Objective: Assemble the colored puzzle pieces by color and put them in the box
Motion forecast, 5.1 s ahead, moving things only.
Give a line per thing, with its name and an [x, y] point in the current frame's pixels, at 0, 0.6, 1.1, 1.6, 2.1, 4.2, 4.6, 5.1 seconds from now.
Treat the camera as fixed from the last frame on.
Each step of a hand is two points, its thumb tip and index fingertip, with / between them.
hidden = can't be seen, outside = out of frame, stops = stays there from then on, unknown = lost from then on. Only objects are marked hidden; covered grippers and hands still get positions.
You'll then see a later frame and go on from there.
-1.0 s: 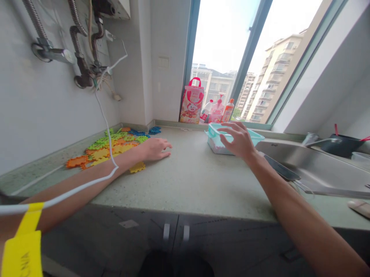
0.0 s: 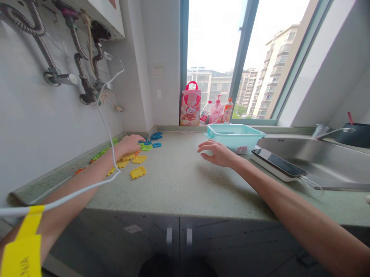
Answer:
blue puzzle pieces: [155, 139] [155, 139] [155, 138] [175, 153] [179, 154] [184, 154] [187, 161] [183, 161]
left hand: [139, 147]/[145, 142] [135, 133]/[137, 134] [152, 140]/[147, 141] [173, 146]/[172, 145] [171, 133]/[161, 131] [183, 137]/[183, 143] [180, 155]/[184, 155] [167, 168]/[165, 160]
right hand: [202, 154]/[197, 154] [199, 159]/[193, 155] [196, 159]/[191, 158] [196, 161]/[191, 157] [190, 167]/[185, 152] [193, 155]/[191, 146] [191, 158]/[189, 153] [211, 179]/[203, 165]

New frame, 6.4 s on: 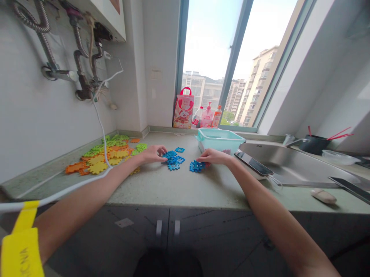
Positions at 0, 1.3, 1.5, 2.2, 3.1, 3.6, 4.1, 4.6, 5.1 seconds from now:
left hand: [166, 160]/[166, 154] [171, 160]/[169, 154] [169, 161]/[169, 154] [176, 160]/[173, 152] [168, 160]/[166, 153] [169, 158]/[168, 151] [179, 171]/[181, 150] [164, 156]/[168, 151] [172, 152]/[169, 144]
right hand: [195, 160]/[205, 166] [197, 171]/[192, 164] [188, 161]/[186, 154] [189, 161]/[187, 156] [188, 162]/[189, 158] [190, 164]/[189, 158] [185, 155]/[184, 147] [183, 152]/[179, 148] [187, 156]/[188, 156]

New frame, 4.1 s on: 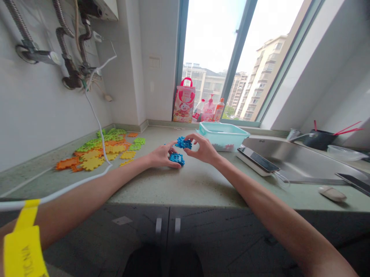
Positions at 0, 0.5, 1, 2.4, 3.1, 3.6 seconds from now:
blue puzzle pieces: [180, 152] [178, 158] [178, 157] [177, 158] [235, 115] hidden
left hand: [179, 168]/[181, 145] [164, 151]/[168, 146] [172, 147]/[168, 139] [169, 140]/[171, 138] [170, 142]/[172, 142] [170, 143]/[171, 144]
right hand: [185, 150]/[184, 142] [183, 147]/[180, 142] [188, 151]/[188, 151] [179, 167]/[178, 156] [230, 121]/[239, 112] [223, 128]/[226, 135]

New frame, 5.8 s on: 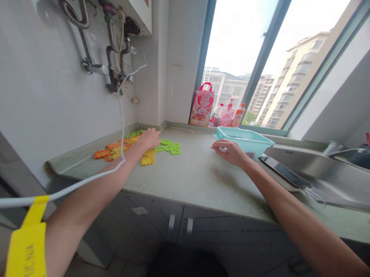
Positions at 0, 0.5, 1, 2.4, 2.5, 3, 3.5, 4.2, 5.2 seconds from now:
yellow puzzle pieces: [147, 157] [147, 157] hidden [125, 157] [129, 156] [141, 154] [125, 156] [131, 153] [146, 156]
orange puzzle pieces: [108, 152] [119, 147] hidden [122, 143] stops
left hand: [162, 138]/[161, 135] [113, 157]/[111, 151] unknown
right hand: [216, 149]/[211, 150] [214, 151]/[210, 152] [212, 152]/[208, 153] [152, 160]/[143, 158] [156, 158]/[144, 157] [151, 168]/[149, 171] [144, 168]/[135, 159] [144, 162]/[141, 150] [154, 157]/[155, 155]

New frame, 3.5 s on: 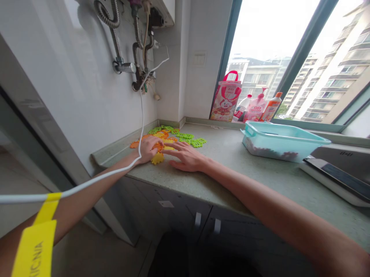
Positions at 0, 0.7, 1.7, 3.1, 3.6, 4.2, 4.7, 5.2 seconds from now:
yellow puzzle pieces: [162, 154] [164, 150] [176, 153] [183, 153] [186, 151] [185, 154] [194, 153] [196, 155]
left hand: [157, 150]/[163, 148] [158, 147]/[160, 143] [158, 139]/[158, 137] [173, 144]/[175, 141] [168, 130]/[165, 130] [156, 111]/[157, 112] [193, 141]/[190, 144] [194, 148]/[195, 149]
right hand: [169, 164]/[160, 155] [168, 158]/[165, 146] [178, 154]/[178, 151] [177, 152]/[173, 143] [180, 151]/[180, 151] [182, 151]/[177, 149] [213, 148]/[210, 149] [218, 151]/[217, 155]

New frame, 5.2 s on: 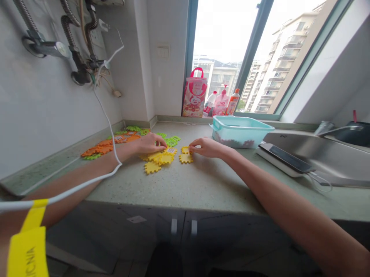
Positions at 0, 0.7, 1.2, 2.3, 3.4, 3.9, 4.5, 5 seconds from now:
yellow puzzle pieces: [163, 158] [165, 156] [170, 155] [171, 156] [170, 157] [176, 161] [160, 148] [159, 151]
left hand: [165, 149]/[167, 150] [162, 142]/[162, 142] [171, 162]/[175, 150] [170, 160]/[172, 150] [167, 165]/[170, 155] [176, 172]/[179, 160] [152, 142]/[152, 139] [154, 153]/[152, 148]
right hand: [190, 148]/[189, 152] [196, 152]/[192, 153] [193, 153]/[194, 153] [194, 163]/[195, 156] [186, 153]/[183, 143] [176, 151]/[172, 144] [182, 153]/[181, 147] [183, 155]/[180, 147]

